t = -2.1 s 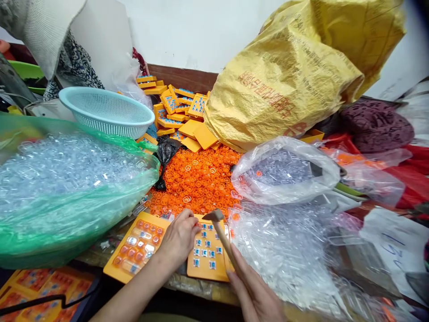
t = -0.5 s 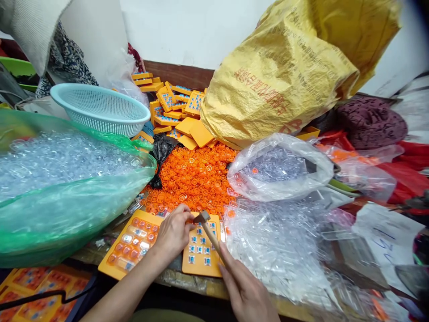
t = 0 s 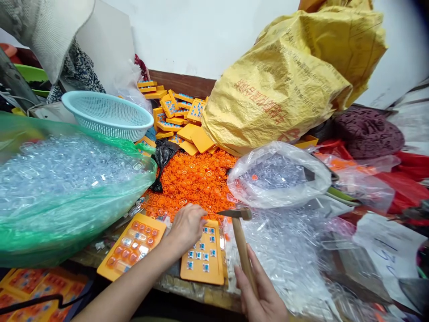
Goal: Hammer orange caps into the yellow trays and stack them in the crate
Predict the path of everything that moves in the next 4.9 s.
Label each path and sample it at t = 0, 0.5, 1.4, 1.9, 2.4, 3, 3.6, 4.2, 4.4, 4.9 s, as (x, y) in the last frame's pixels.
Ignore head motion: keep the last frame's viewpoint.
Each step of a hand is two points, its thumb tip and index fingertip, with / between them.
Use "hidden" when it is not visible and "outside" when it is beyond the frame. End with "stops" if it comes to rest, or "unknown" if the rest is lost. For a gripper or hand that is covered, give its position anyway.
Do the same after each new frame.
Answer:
wooden-handled hammer: (241, 244) (228, 252) (221, 255) (226, 253) (228, 255) (229, 257) (240, 256) (249, 255) (248, 259) (245, 262)
left hand: (202, 221)/(206, 220) (198, 229)/(203, 231) (195, 229)/(201, 213) (194, 228)/(199, 207) (208, 223)/(213, 226) (206, 231)/(210, 231) (208, 215)/(213, 214) (214, 226)/(219, 231) (213, 230)/(218, 232) (214, 233)/(220, 234)
right hand: (237, 270)/(242, 248) (230, 278)/(231, 254) (226, 285)/(226, 256) (232, 280)/(232, 253) unknown

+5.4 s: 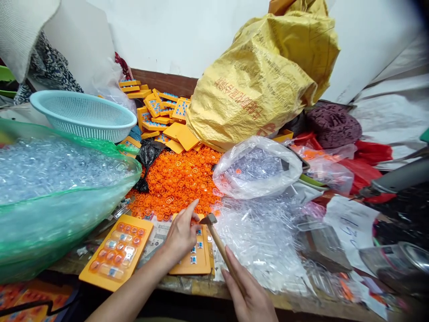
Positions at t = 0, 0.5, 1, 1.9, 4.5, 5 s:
wooden-handled hammer: (221, 246) (235, 244) (234, 245) hidden (219, 276) (227, 276)
left hand: (195, 224)/(199, 201) (199, 217)/(199, 203) (199, 219)/(203, 221) (196, 234)/(203, 215) (190, 249)/(192, 220) (190, 248)/(193, 221)
right hand: (228, 272)/(226, 248) (234, 266)/(236, 247) (232, 266)/(235, 248) unknown

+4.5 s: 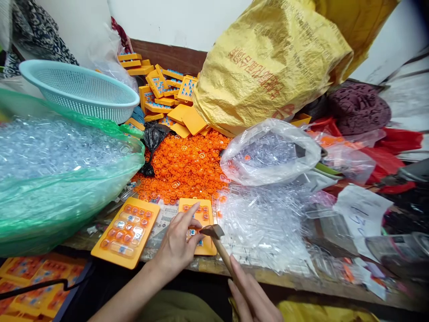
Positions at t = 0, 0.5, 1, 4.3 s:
wooden-handled hammer: (225, 257) (233, 257) (248, 234) (215, 252)
left hand: (197, 232)/(200, 205) (197, 231)/(200, 205) (203, 195)/(209, 191) (191, 235)/(190, 204)
right hand: (236, 285)/(231, 258) (240, 278)/(240, 255) (243, 249)/(250, 233) (229, 284)/(223, 256)

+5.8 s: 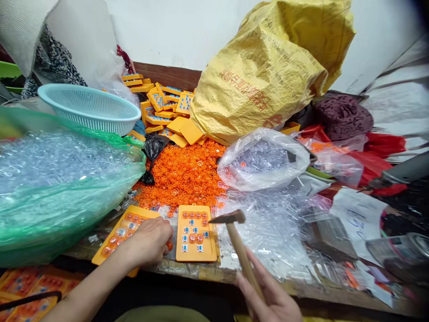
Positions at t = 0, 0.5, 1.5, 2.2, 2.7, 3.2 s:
wooden-handled hammer: hidden (250, 237) (223, 251) (212, 265) (211, 261) (208, 258)
small orange cap: (170, 245) (172, 241) (179, 236) stops
left hand: (160, 246)/(166, 251) (169, 245)/(175, 245) (179, 238)/(183, 239) (179, 240)/(184, 230) (180, 238)/(184, 216) (179, 238)/(179, 211)

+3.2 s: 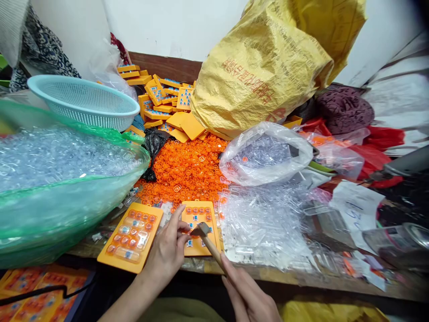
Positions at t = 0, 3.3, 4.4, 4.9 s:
wooden-handled hammer: (214, 253) (263, 242) hidden hidden
left hand: (184, 234)/(183, 207) (225, 203)/(230, 207) (196, 224)/(203, 225) (196, 223)/(206, 225)
right hand: (229, 284)/(223, 255) (254, 255)/(270, 243) unknown

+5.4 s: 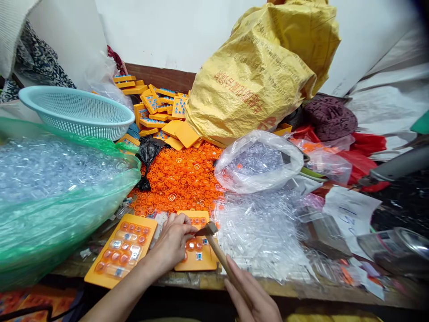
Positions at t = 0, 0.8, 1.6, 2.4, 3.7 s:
wooden-handled hammer: (221, 256) (217, 178) (214, 182) stops
yellow tray with blue labels: (196, 241) (195, 239) (194, 242) (193, 245) (212, 223)
left hand: (189, 232)/(200, 235) (178, 243)/(169, 221) (194, 234)/(193, 223) (188, 239)/(185, 224) (204, 212)/(201, 207)
right hand: (230, 284)/(227, 260) (220, 208)/(214, 196) (215, 258)/(210, 237) (221, 264)/(216, 250) (237, 162)/(237, 158)

